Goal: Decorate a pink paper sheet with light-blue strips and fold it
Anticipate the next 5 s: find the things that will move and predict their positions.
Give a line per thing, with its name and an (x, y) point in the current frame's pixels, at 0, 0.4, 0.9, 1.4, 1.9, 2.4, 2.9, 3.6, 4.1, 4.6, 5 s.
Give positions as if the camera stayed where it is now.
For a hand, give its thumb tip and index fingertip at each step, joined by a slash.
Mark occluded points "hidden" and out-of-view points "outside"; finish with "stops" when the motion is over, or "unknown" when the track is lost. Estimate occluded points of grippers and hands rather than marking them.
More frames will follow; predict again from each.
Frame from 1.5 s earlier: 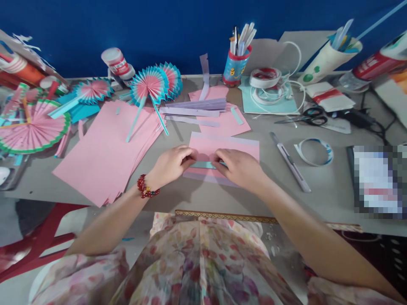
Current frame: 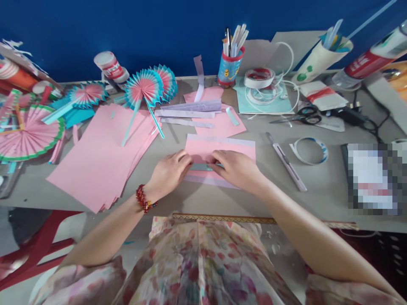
light-blue paper strip: (205, 168) (207, 167) (207, 167) (207, 167) (210, 167) (216, 167) (219, 167) (219, 168) (217, 168) (218, 168) (209, 166)
left hand: (191, 164)/(191, 164) (190, 163)/(191, 165) (189, 163)/(191, 165) (189, 163)/(191, 165) (200, 174)/(207, 171) (207, 179)/(217, 170) (209, 181)/(220, 169) (210, 181)/(221, 170) (208, 183)/(219, 170) (211, 186)/(217, 170) (185, 194)/(188, 167)
right hand: (212, 165)/(211, 163) (217, 164)/(216, 164) (217, 163)/(216, 163) (217, 165)/(217, 164) (216, 166)/(218, 164) (235, 166)/(233, 164) (237, 165)/(237, 165) (239, 166)/(236, 166) (241, 185)/(231, 172) (231, 184)/(226, 163) (234, 183)/(228, 163)

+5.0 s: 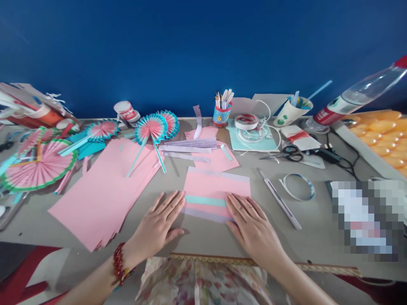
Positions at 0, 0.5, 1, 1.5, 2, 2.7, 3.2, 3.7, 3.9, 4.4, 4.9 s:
light-blue paper strip: (206, 201) (208, 201) (212, 205) (214, 211) (213, 230) (214, 226) (210, 224) (211, 219) (210, 219) (209, 217) (198, 193)
black-handled scissors: (285, 154) (285, 154) (285, 154) (285, 154) (285, 154) (285, 154) (285, 154) (285, 154) (285, 154) (285, 153) (298, 155)
left hand: (182, 230)/(186, 201) (186, 208)/(189, 192) (187, 202)/(191, 203) (189, 211)/(190, 212) (201, 225)/(205, 218) (213, 231)/(205, 233) (213, 226)/(215, 208) (205, 202)/(200, 209) (205, 201)/(198, 210) (203, 195)/(198, 198) (190, 185)/(185, 189)
right hand: (230, 219)/(223, 198) (236, 206)/(225, 201) (237, 207)/(230, 201) (243, 216)/(237, 220) (249, 223)/(241, 225) (235, 211)/(236, 190) (229, 217)/(216, 212) (219, 227)/(216, 230) (243, 215)/(235, 214) (303, 158)/(291, 157) (322, 156)/(309, 153)

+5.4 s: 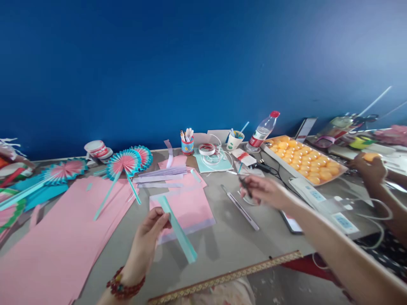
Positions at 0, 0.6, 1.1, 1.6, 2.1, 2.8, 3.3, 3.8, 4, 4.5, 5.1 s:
light-blue paper strip: (177, 229) (185, 226) (184, 222) (186, 229) (186, 227) (185, 227) (186, 230) stops
black-handled scissors: (244, 184) (198, 227) (196, 229) (195, 229) (197, 230) (196, 230) stops
left hand: (166, 215)/(164, 218) (174, 213)/(173, 214) (175, 213)/(175, 212) (172, 214)/(173, 219) (174, 216)/(175, 219) (174, 214)/(175, 218) (176, 216)/(178, 220) (176, 216)/(178, 218) (175, 217)/(178, 215) (177, 216)/(179, 219) (178, 217)/(182, 219)
right hand: (243, 191)/(242, 190) (198, 240)/(202, 236) (197, 237)/(202, 235) (197, 240)/(201, 234) (196, 242)/(204, 238) (198, 240)/(206, 240) (195, 243)/(206, 239) (196, 241)/(208, 239) (196, 239)/(208, 238) stops

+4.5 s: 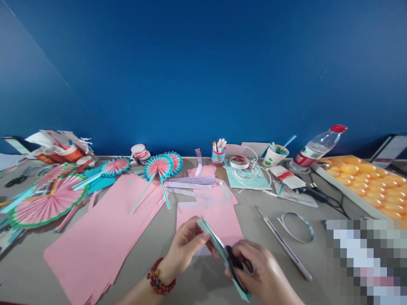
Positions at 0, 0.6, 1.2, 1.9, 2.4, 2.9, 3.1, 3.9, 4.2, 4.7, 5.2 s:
light-blue paper strip: (220, 253) (222, 255) (222, 256) (222, 256) (218, 263) (159, 245) (177, 235) (107, 241) (161, 233) (197, 237) (196, 246)
pink sheet with lavender edges: (211, 225) (211, 225) (211, 225) (211, 225) (211, 225) (211, 225) (211, 225) (189, 242) (209, 220) (213, 203) (213, 203)
black-handled scissors: (227, 252) (226, 251) (225, 250) (243, 236) (256, 250) (280, 259) (275, 256) (279, 262) stops
left hand: (209, 233)/(210, 236) (211, 235)/(214, 237) (212, 235)/(214, 239) (210, 231)/(208, 237) (208, 230)/(206, 234) (172, 222)/(172, 220) (185, 238)/(187, 238) (120, 239)/(127, 233) (164, 238)/(165, 230) (210, 237)/(207, 236) (206, 221)/(214, 230)
right hand: (227, 265)/(241, 269) (224, 263)/(238, 266) (225, 263)/(237, 266) (244, 248)/(249, 253) (256, 258)/(267, 267) (285, 269)/(291, 269) (282, 269)/(280, 267) (225, 238)/(215, 231) (231, 202)/(228, 196) (278, 236)/(274, 230) (289, 255)/(286, 245)

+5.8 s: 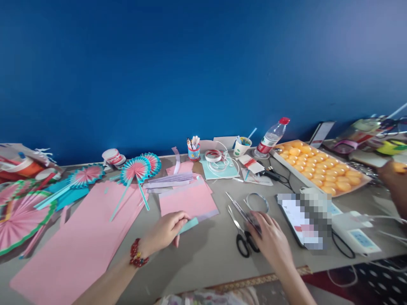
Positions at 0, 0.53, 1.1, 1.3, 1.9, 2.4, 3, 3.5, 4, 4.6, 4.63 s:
light-blue paper strip: (180, 230) (170, 225) (167, 230) (171, 230) (171, 227) stops
silver utility knife: (244, 214) (244, 206) (213, 217) (209, 219) (205, 220) (205, 220) (205, 220) (203, 221) (202, 221) (199, 225) (199, 225)
left hand: (188, 219)/(191, 224) (179, 217)/(184, 220) (176, 220)/(183, 221) (181, 222)/(186, 222) (179, 227)/(183, 221) (177, 227)/(184, 220) (177, 226)/(184, 219) (191, 251)/(193, 220) stops
right hand: (250, 221)/(249, 214) (250, 213)/(248, 210) (215, 221)/(213, 217) (215, 224)/(211, 219) (217, 224)/(210, 219) (217, 224)/(210, 220) (217, 223)/(210, 219) (215, 224)/(206, 219) (214, 225)/(206, 220) (211, 229)/(203, 224) (211, 229)/(203, 223)

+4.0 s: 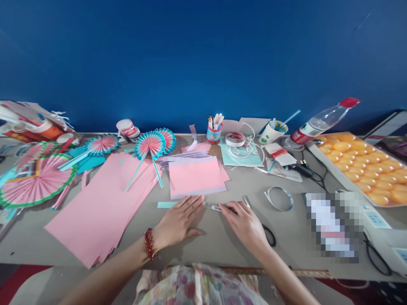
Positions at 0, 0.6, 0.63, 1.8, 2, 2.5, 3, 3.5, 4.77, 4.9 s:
silver utility knife: (218, 208) (216, 212) (216, 212) (208, 215) (206, 215) (203, 215) (199, 214) (193, 213) (181, 213) (182, 213)
left hand: (202, 233)/(207, 205) (203, 233)/(207, 205) (202, 232)/(207, 205) (193, 234)/(196, 205) (188, 232)/(192, 204) (185, 233)/(188, 204) (179, 232)/(183, 204) unknown
right hand: (228, 213)/(219, 206) (225, 216)/(216, 209) (225, 216)/(216, 209) (213, 219)/(207, 210) (213, 219)/(207, 211) (210, 219)/(204, 211) (205, 218)/(199, 210) (199, 219)/(193, 211) (189, 217)/(184, 212) (189, 218)/(184, 212)

